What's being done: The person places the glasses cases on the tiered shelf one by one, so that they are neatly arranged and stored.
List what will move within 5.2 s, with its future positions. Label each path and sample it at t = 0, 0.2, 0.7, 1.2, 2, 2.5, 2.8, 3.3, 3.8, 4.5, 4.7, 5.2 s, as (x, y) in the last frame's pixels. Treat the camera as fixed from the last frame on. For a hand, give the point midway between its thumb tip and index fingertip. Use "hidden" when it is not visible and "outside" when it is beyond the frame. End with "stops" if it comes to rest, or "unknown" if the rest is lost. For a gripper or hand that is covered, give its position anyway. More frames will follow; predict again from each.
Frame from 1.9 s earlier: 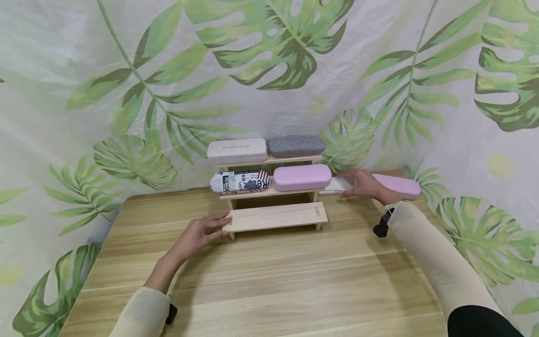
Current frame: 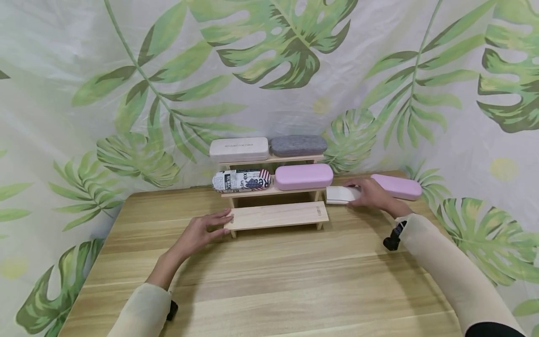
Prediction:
flat white glasses case: (348, 195) (350, 195) (352, 196) (352, 198) (351, 204) (348, 208) (343, 210) (330, 214) (318, 217) (299, 218) (295, 217) (285, 214)
left hand: (222, 224) (222, 224) (222, 224) (222, 223) (221, 224) (221, 223) (221, 223) (220, 223) (217, 219) stops
right hand: (334, 195) (335, 196) (339, 197) (341, 199) (342, 204) (338, 208) (332, 211) (319, 215) (307, 216) (290, 218) (285, 217) (275, 214)

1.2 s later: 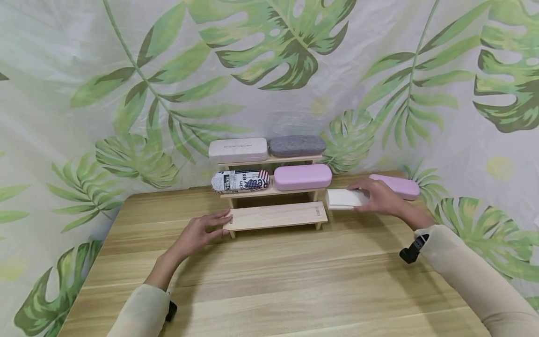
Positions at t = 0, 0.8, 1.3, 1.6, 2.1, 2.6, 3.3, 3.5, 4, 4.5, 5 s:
flat white glasses case: (350, 198) (350, 204) (346, 208) (342, 210) (329, 214) (317, 217) (298, 218) (294, 218) (284, 214) (275, 215) (268, 216)
left hand: (221, 224) (221, 224) (221, 224) (220, 223) (220, 223) (216, 220) (214, 216) stops
right hand: (340, 199) (340, 204) (337, 208) (331, 211) (318, 215) (306, 216) (289, 218) (284, 217) (275, 214) (266, 215) (259, 215)

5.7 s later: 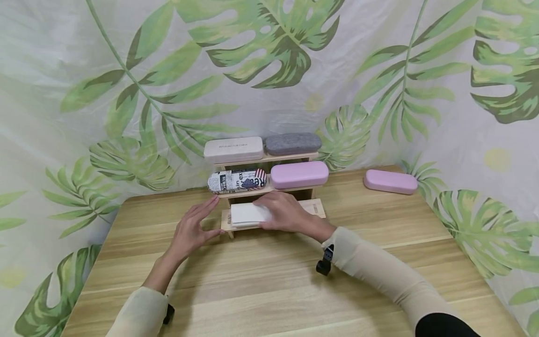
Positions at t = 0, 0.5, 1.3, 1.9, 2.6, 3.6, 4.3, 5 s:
flat white glasses case: (256, 214) (251, 215) (245, 216) stops
right hand: (247, 213) (242, 214) (235, 214) (233, 214) (233, 214) (263, 215) (295, 214) (330, 202)

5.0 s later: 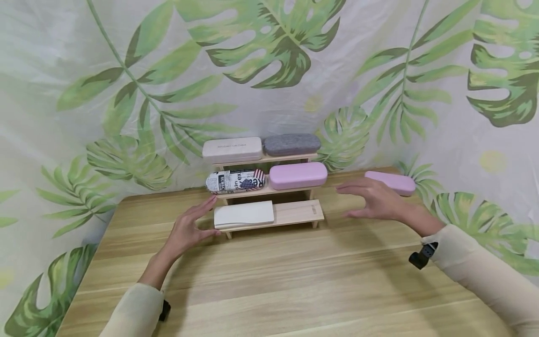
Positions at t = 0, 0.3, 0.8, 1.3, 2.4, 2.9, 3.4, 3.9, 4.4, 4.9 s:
pink glasses case: (390, 183) (390, 183) (390, 183) (387, 183) (386, 182) (386, 183) (388, 189) (387, 194) (382, 196) (376, 196)
right hand: (329, 203) (341, 199) (355, 192) (362, 185) (367, 183) (369, 183) (373, 188) (374, 193) (369, 195) (362, 195)

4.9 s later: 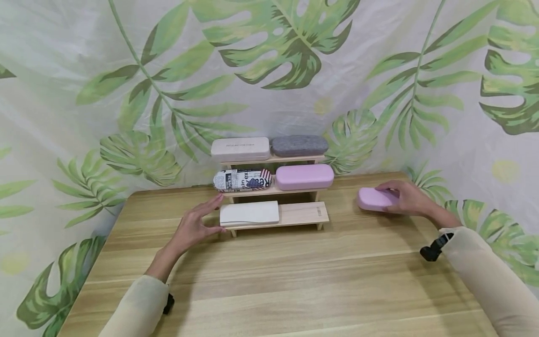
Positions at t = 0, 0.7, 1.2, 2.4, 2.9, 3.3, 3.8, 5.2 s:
pink glasses case: (382, 200) (368, 199) (356, 202) (332, 210) (325, 210) (320, 210) (316, 210) (309, 210)
right hand: (369, 199) (356, 199) (345, 203) (320, 210) (312, 211) (308, 210) (304, 212) (297, 211)

